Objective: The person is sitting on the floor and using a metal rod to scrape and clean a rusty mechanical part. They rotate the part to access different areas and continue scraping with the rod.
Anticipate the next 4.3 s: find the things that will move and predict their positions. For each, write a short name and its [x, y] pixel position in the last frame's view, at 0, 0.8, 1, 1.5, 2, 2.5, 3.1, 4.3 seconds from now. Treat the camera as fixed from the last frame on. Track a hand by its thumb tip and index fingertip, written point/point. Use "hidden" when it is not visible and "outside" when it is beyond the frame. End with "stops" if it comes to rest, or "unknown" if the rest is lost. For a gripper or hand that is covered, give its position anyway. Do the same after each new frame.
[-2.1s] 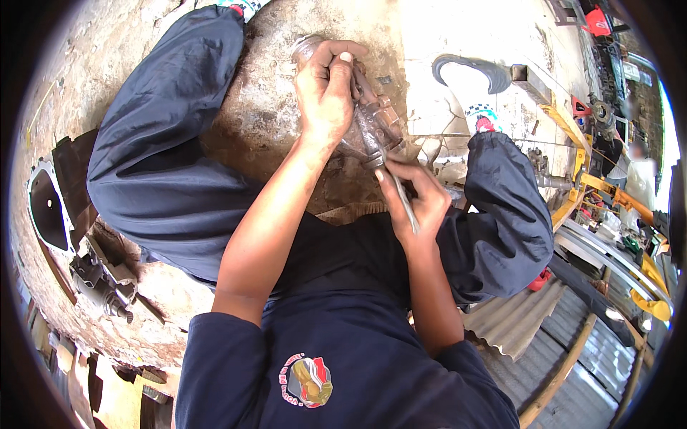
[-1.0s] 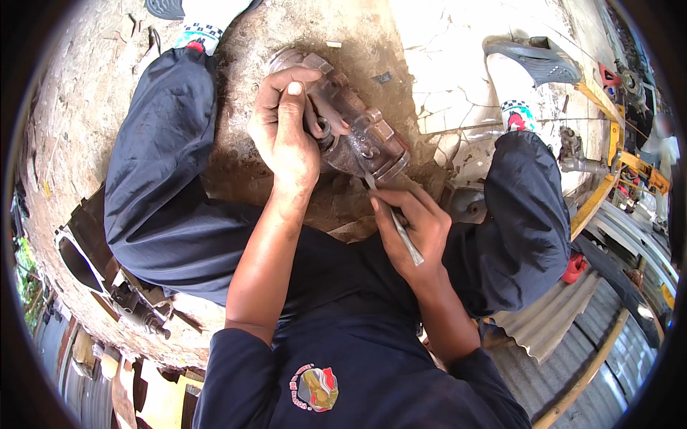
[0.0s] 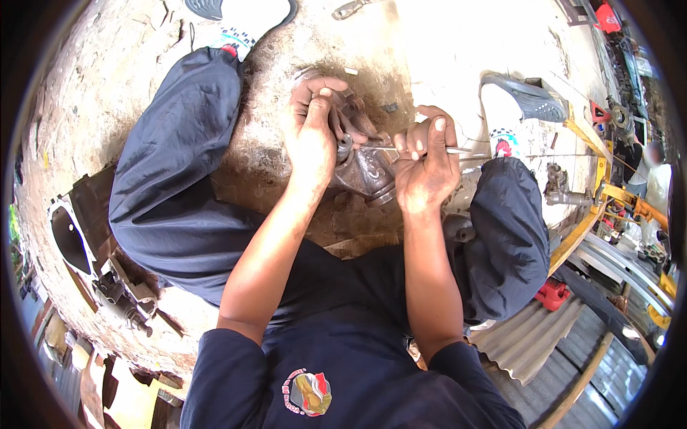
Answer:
thin metal scraping rod: [413, 150] [406, 179] [411, 224] [380, 207] [396, 211] [417, 213] [418, 203] [399, 261]
right hand: [453, 121]/[418, 119] [435, 177]/[400, 181] [423, 207]/[403, 214] [375, 186]/[371, 201] [367, 208]/[373, 208] [428, 207]/[398, 217] [447, 198]/[408, 208] [412, 267]/[385, 259]

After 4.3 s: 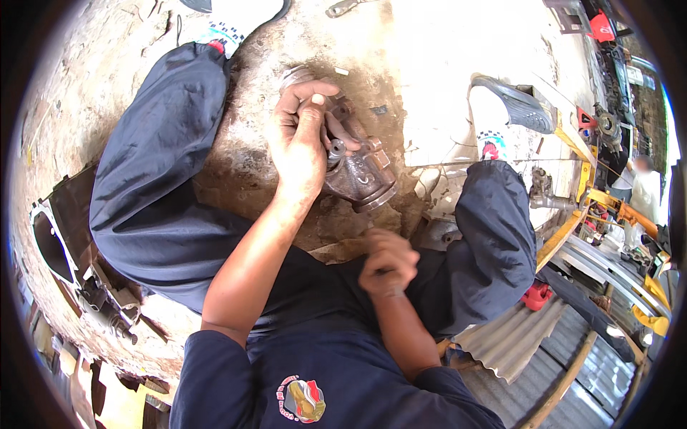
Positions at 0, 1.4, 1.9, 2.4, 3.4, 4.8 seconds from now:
thin metal scraping rod: [389, 268] [417, 171] [434, 162] [430, 147] [413, 194] [416, 178]
left hand: [318, 96]/[335, 92] [295, 95]/[309, 90] [301, 99]/[319, 94] [310, 104]/[331, 97] [321, 105]/[344, 98] [288, 101]/[308, 88]
right hand: [404, 275]/[374, 265] [453, 145]/[440, 161] [479, 141]/[443, 162] [474, 122]/[450, 140] [427, 183]/[406, 202] [441, 150]/[413, 174]

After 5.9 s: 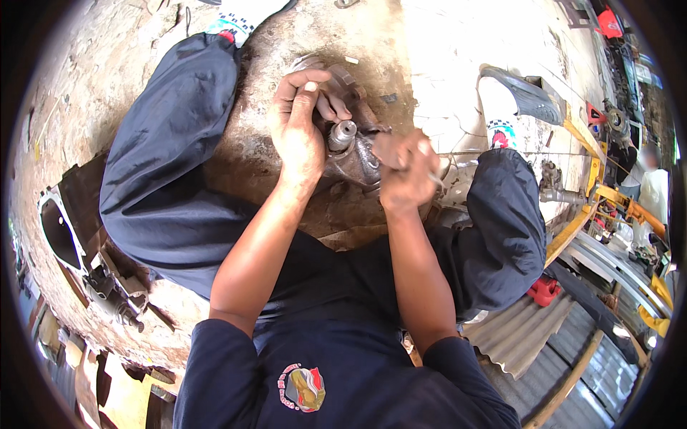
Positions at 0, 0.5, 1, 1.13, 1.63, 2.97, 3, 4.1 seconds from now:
thin metal scraping rod: [412, 163] [415, 200] [410, 229] [389, 235] [354, 240] [378, 240] [373, 243] [367, 244]
right hand: [423, 153]/[402, 173] [430, 184]/[405, 203] [423, 220]/[399, 231] [398, 227]/[381, 232] [341, 228]/[347, 234] [356, 221]/[362, 228] [350, 227]/[357, 232] [357, 232]/[357, 234]

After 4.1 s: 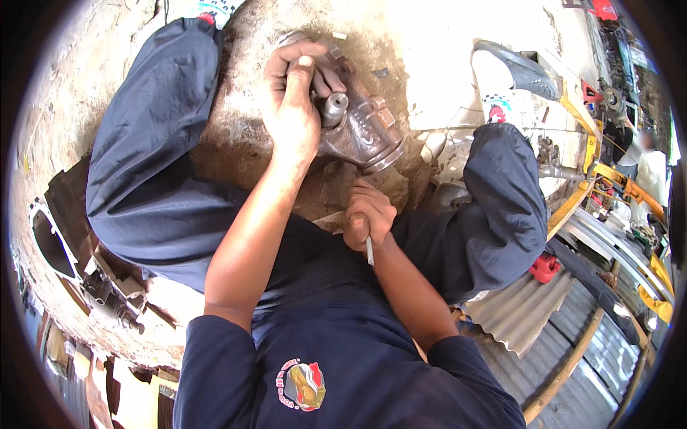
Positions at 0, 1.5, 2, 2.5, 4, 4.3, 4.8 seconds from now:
thin metal scraping rod: [366, 223] [422, 195] [411, 191] [413, 210] [395, 200] [424, 170] [415, 187]
left hand: [305, 58]/[324, 48] [307, 61]/[325, 53] [311, 56]/[329, 50] [320, 61]/[337, 58] [323, 55]/[341, 54] [317, 53]/[337, 51] [317, 52]/[337, 51]
right hand: [356, 211]/[355, 213] [441, 170]/[419, 191] [422, 168]/[400, 186] [417, 199]/[395, 208] [406, 170]/[385, 192] [445, 142]/[419, 156] [417, 175]/[397, 175]

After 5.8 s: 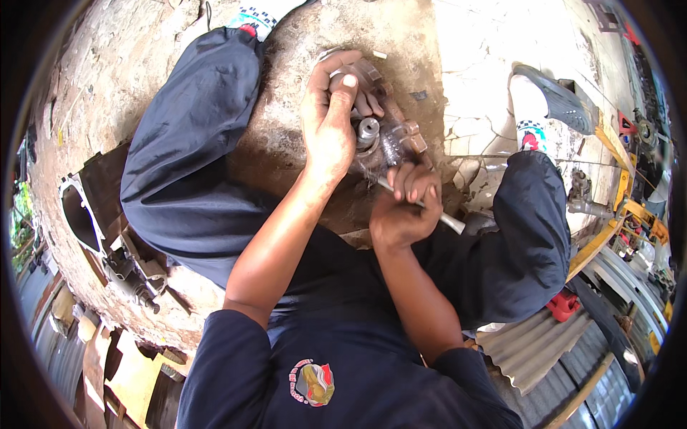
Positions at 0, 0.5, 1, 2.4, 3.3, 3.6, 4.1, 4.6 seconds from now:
thin metal scraping rod: [421, 204] [413, 215] [444, 186] [428, 214] [459, 130] [450, 162] [437, 132] [432, 119]
left hand: [349, 77]/[358, 57] [344, 74]/[358, 60] [339, 78]/[356, 65] [348, 75]/[369, 70] [341, 72]/[372, 69] stops
right hand: [431, 188]/[414, 201] [420, 195]/[401, 206] [444, 163]/[430, 176] [430, 196]/[414, 209] [497, 103]/[457, 127] [465, 122]/[438, 157] [446, 100]/[423, 135] [431, 80]/[417, 124]

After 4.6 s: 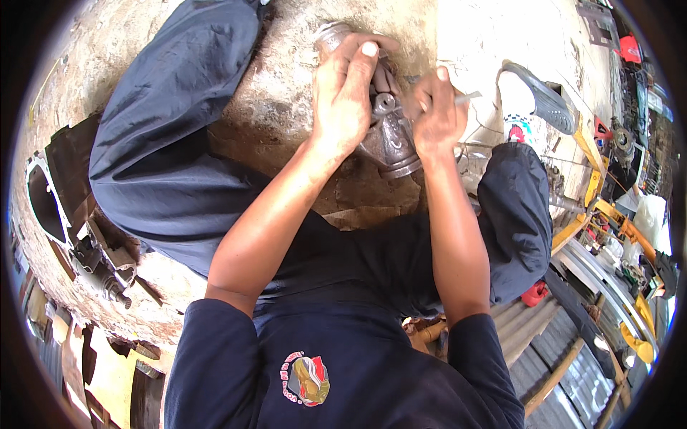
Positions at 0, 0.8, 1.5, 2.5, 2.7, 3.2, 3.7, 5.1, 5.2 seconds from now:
thin metal scraping rod: [440, 105] [440, 110] [432, 106] [436, 118] [442, 94] [434, 109] [428, 129] [432, 141] [447, 148]
left hand: [367, 47]/[394, 49] [362, 46]/[391, 49] [348, 41]/[384, 43] [335, 43]/[368, 39] [338, 41]/[372, 39] [340, 42]/[375, 39] [339, 41]/[375, 40] [358, 53]/[372, 52] [359, 54]/[372, 53]
right hand: [445, 68]/[423, 108] [449, 74]/[433, 112] [456, 68]/[433, 99] [441, 78]/[422, 112] [454, 69]/[432, 97] [447, 88]/[422, 116] [433, 118]/[410, 133] [426, 142]/[431, 127] [441, 150]/[446, 129]

